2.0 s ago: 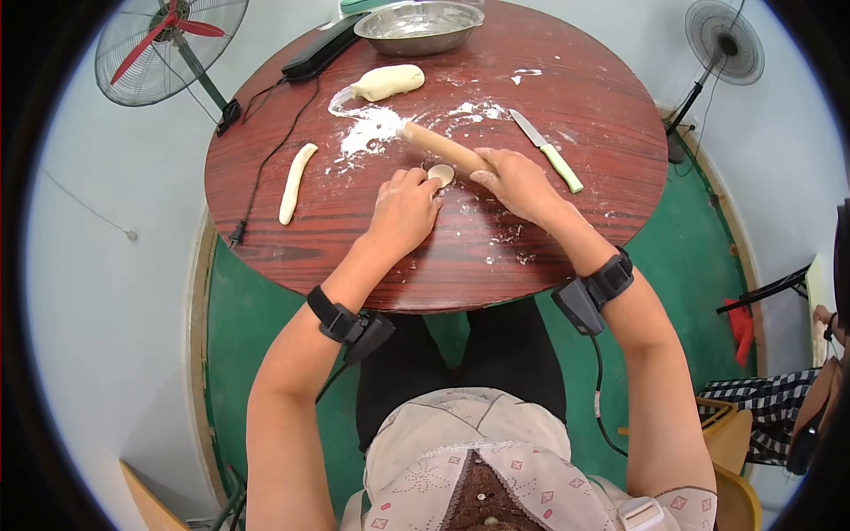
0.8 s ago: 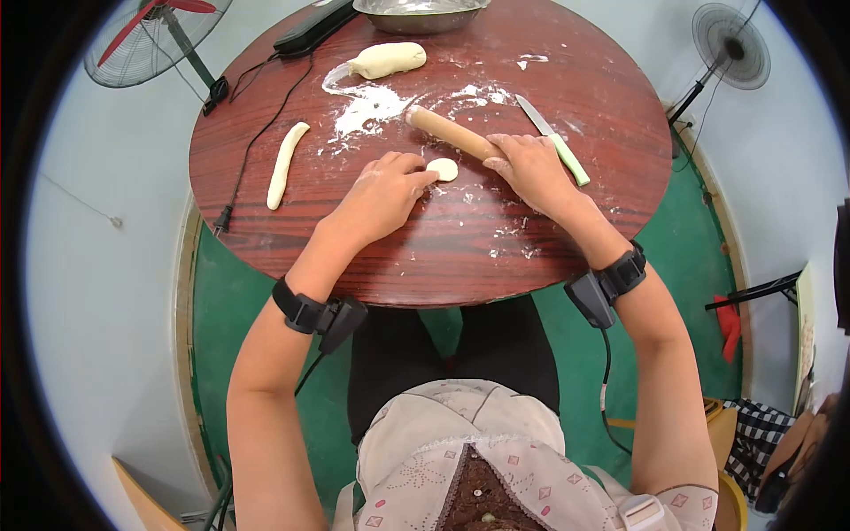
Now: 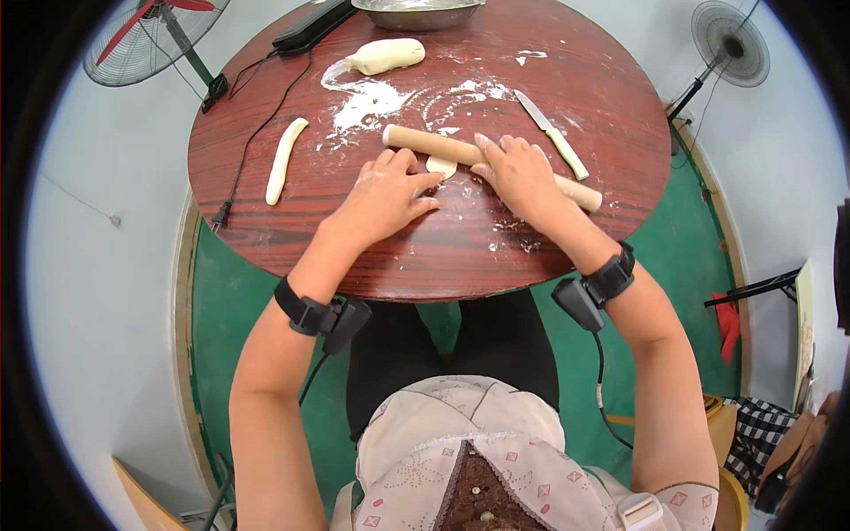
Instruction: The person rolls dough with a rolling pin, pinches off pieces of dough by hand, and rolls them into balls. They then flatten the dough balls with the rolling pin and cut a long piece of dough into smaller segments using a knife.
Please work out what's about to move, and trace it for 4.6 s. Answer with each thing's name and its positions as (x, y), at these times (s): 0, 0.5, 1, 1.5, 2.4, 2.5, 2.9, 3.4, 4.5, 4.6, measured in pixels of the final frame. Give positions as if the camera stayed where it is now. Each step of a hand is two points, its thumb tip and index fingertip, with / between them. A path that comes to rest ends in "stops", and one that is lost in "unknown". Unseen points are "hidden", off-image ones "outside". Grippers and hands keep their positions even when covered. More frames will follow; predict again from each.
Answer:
wooden rolling pin: (491, 162) (488, 155) (477, 176) (480, 176) (483, 165) (486, 171) (492, 154) (478, 152) (497, 154) (497, 150)
left hand: (430, 204)/(437, 176) (440, 209)/(448, 173) (419, 207)/(435, 177) (428, 211)/(432, 174) (437, 206)/(441, 167) (432, 206)/(439, 169) (409, 180)/(425, 161) (445, 214)/(432, 178) (444, 213)/(437, 172) (442, 210)/(437, 170)
right hand: (476, 169)/(479, 138) (477, 158)/(480, 137) (471, 181)/(471, 153) (474, 180)/(479, 146) (472, 181)/(484, 140) (472, 188)/(488, 147) (486, 158)/(491, 147) (469, 161)/(469, 133) (480, 161)/(488, 139) (480, 159)/(485, 138)

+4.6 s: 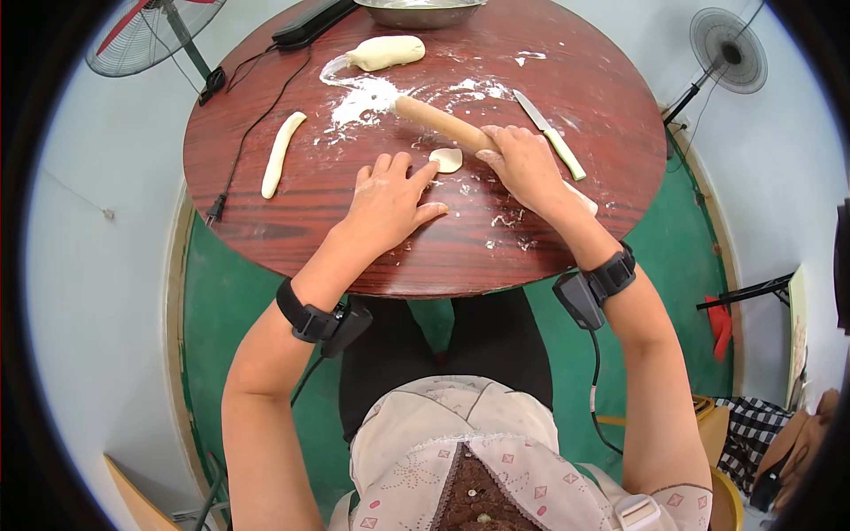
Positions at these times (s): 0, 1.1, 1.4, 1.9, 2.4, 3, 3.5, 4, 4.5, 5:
wooden rolling pin: (495, 149) (498, 135) (486, 167) (493, 153) (488, 166) (491, 159) (493, 158) (487, 174) (483, 162) (485, 166)
small flat dough disc: (446, 161) (448, 142) (443, 159) (449, 151) (452, 166) (446, 158) (441, 153) (438, 159) (437, 156) (446, 161)
left hand: (440, 207)/(435, 167) (463, 196)/(450, 150) (454, 215)/(444, 168) (456, 204)/(443, 159) (440, 211)/(442, 165) (423, 200)/(430, 162) (419, 196)/(422, 162) (457, 221)/(447, 169) (453, 221)/(439, 168) (445, 222)/(438, 178)
right hand: (479, 157)/(484, 137) (490, 139)/(492, 124) (464, 158)/(469, 138) (469, 149)/(480, 118) (479, 167)/(480, 141) (480, 172)/(486, 139) (480, 160)/(488, 136) (472, 173)/(481, 144) (467, 168)/(478, 147) (474, 175)/(476, 148)

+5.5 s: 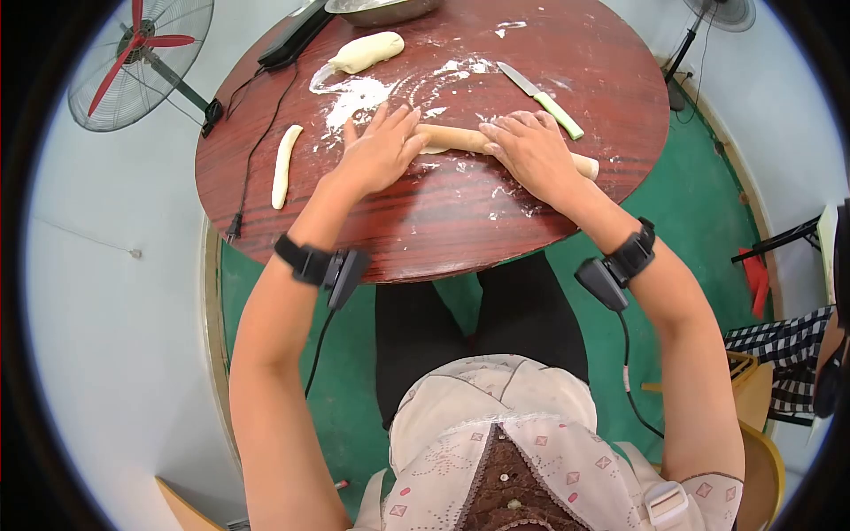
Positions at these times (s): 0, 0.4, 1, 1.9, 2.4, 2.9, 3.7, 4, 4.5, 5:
wooden rolling pin: (481, 142) (478, 145) (487, 173) (508, 186) (497, 149) (495, 153) (525, 129) (551, 136) (530, 145) (538, 136)
small flat dough disc: (433, 149) (433, 149) (435, 157) (486, 147) (475, 157) (475, 157) (476, 149) (513, 161) stops
left hand: (421, 140)/(410, 113) (419, 160)/(409, 126) (429, 147)/(417, 144) (458, 157)/(468, 150) (367, 110)/(364, 87) (392, 145)/(393, 138) (467, 174)/(459, 144) (503, 194)/(501, 151) (533, 228)/(509, 174) (506, 214)/(497, 165)
right hand: (488, 148)/(483, 127) (492, 155)/(483, 130) (509, 174)/(493, 158) (527, 193)/(513, 175) (511, 151)/(492, 134) (497, 169)/(493, 136) (523, 136)/(527, 117) (546, 142)/(551, 132) (532, 151)/(530, 127) (536, 151)/(531, 118)

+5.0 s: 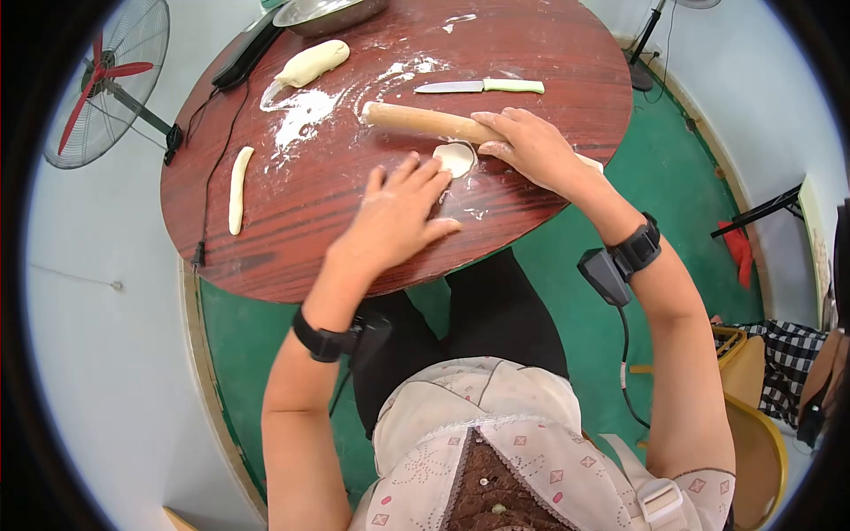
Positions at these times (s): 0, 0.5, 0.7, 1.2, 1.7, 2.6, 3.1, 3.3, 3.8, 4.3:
wooden rolling pin: (485, 133) (464, 139) (461, 160) (480, 129) (495, 134) (438, 180) (448, 172) (451, 150) (455, 146) (458, 168)
small flat dough disc: (454, 159) (450, 160) (447, 174) (456, 158) (436, 177) (406, 192) (422, 184) (416, 172) (416, 170) (427, 180)
left hand: (454, 219)/(441, 168) (468, 223)/(441, 182) (461, 224)/(433, 182) (448, 183)/(447, 170) (410, 174)/(414, 174) (419, 232)/(400, 194) (422, 225)/(409, 183) (437, 228)/(413, 188) (443, 220)/(423, 181) (427, 231)/(419, 194)
right hand: (484, 149)/(476, 115) (459, 138)/(454, 117) (460, 170)/(451, 136) (483, 145)/(479, 115) (495, 148)/(493, 118) (437, 197)/(443, 160) (447, 182)/(450, 153) (444, 149)/(456, 125) (446, 155)/(453, 129) (446, 170)/(460, 150)

